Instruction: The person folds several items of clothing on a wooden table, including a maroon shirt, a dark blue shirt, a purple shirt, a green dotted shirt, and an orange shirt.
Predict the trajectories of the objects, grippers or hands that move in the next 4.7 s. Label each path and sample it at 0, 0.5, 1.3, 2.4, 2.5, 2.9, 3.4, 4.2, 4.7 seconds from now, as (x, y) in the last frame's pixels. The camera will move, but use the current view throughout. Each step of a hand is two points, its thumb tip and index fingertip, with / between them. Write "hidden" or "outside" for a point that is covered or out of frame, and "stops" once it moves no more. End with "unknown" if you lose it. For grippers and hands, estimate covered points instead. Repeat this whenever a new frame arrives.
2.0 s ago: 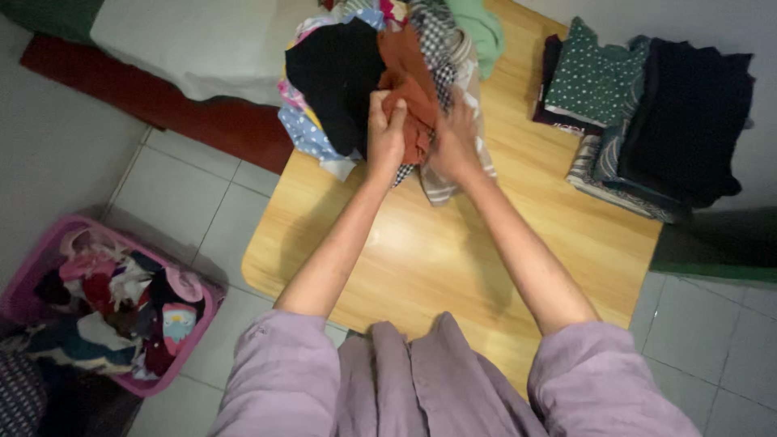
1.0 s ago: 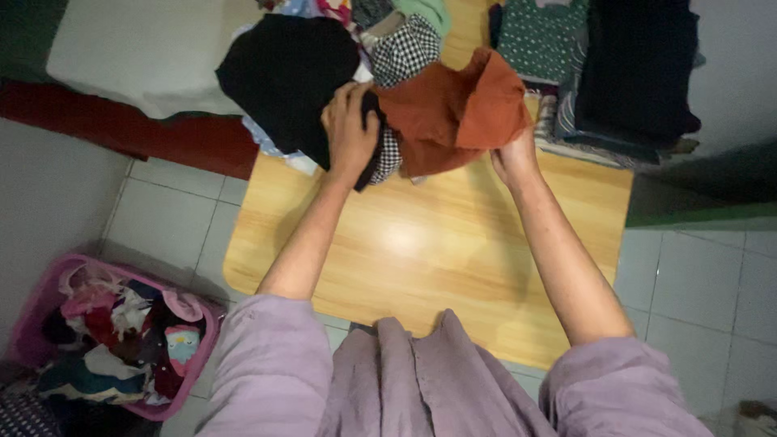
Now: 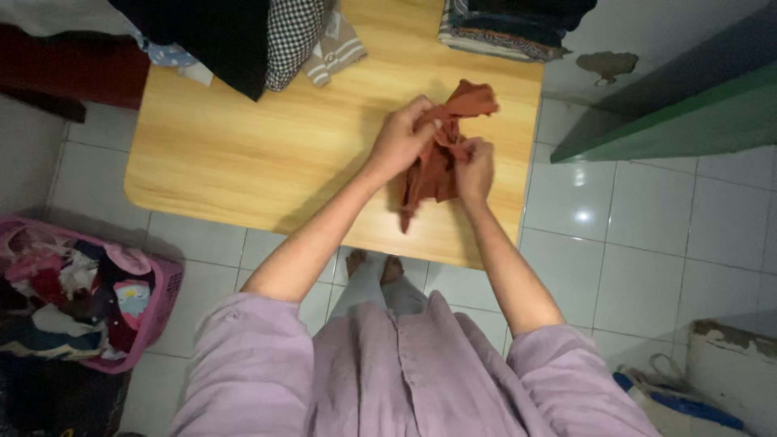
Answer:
rust-orange shirt: (439, 155) (461, 66) (421, 123) (438, 166) (435, 165) (436, 167) (440, 171) (449, 173) (448, 175)
left hand: (435, 122)/(430, 118) (372, 15)/outside (347, 199)/(359, 180) (391, 190)/(384, 163) (390, 188)/(380, 161) (393, 179)/(390, 151) (399, 148)/(389, 121) (458, 174)/(454, 134) (461, 180)/(458, 133)
right hand: (457, 147)/(465, 146) (574, 86)/(579, 45) (479, 194)/(478, 183) (393, 191)/(399, 171) (421, 190)/(432, 169) (479, 175)/(495, 157) (488, 139)/(502, 118) (525, 138)/(540, 125) (534, 126)/(540, 128)

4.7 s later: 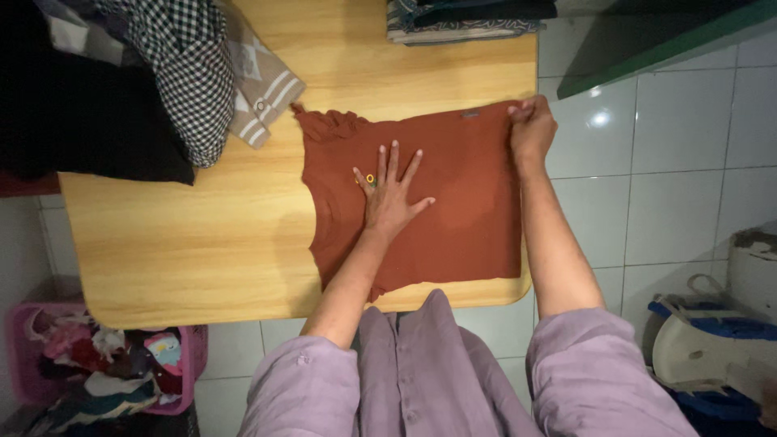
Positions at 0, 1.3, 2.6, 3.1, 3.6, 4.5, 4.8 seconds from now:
rust-orange shirt: (416, 198) (402, 187) (403, 236) (384, 186) (377, 193) (392, 186) (387, 195)
left hand: (432, 204)/(418, 149) (365, 245)/(351, 212) (282, 179)/(282, 148) (359, 283)/(355, 257) (331, 287)/(336, 269) (318, 220)/(292, 197) (349, 199)/(333, 170)
right hand: (515, 111)/(524, 114) (453, 223)/(468, 198) (532, 170)/(519, 163) (468, 255)/(464, 239) (470, 266)/(466, 260) (484, 204)/(510, 184) (371, 210)/(367, 183)

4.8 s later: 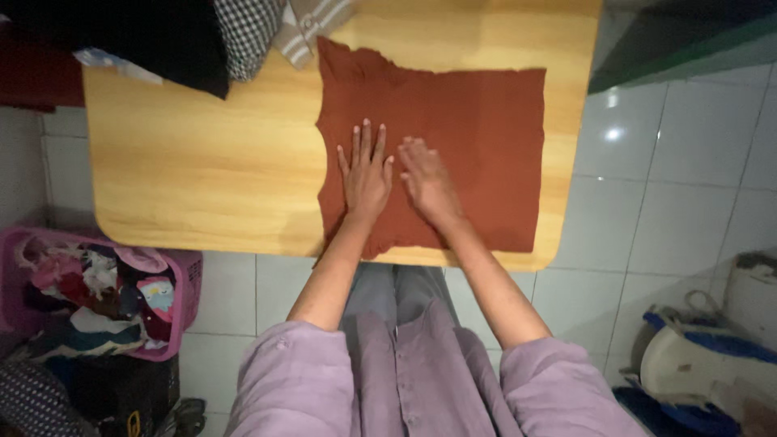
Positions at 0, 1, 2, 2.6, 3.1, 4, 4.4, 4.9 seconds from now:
rust-orange shirt: (431, 158) (438, 170) (409, 178) (408, 167) (409, 168) (420, 173) (418, 174) (418, 189)
left hand: (391, 157)/(380, 125) (418, 195)/(405, 159) (322, 269)/(326, 252) (298, 166)/(299, 164) (312, 211)/(290, 181) (338, 139)/(311, 109) (335, 124)/(333, 109) (309, 200)/(328, 183)
right hand: (412, 171)/(412, 143) (465, 180)/(482, 153) (498, 263)/(496, 251) (525, 188)/(512, 188) (509, 208)/(523, 185) (495, 153)/(489, 122) (507, 136)/(503, 126) (509, 203)/(505, 189)

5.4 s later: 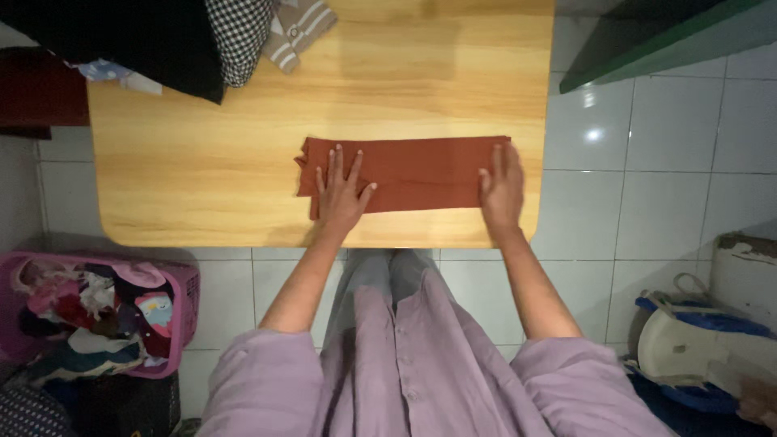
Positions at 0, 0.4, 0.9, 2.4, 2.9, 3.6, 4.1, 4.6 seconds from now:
rust-orange shirt: (409, 175) (406, 172) (391, 174) (442, 160) (454, 168) (442, 185) (436, 101) outside
left hand: (374, 185)/(358, 151) (328, 186)/(286, 169) (332, 180)/(324, 180) (417, 190)/(423, 165) (422, 172)/(419, 142) (413, 195)/(409, 194) (408, 127)/(400, 93) outside
right hand: (482, 170)/(498, 144) (492, 175)/(508, 173) (442, 184)/(447, 169) (457, 184)/(464, 155) (464, 217)/(469, 204) (459, 205)/(459, 187) (471, 132)/(477, 94) outside

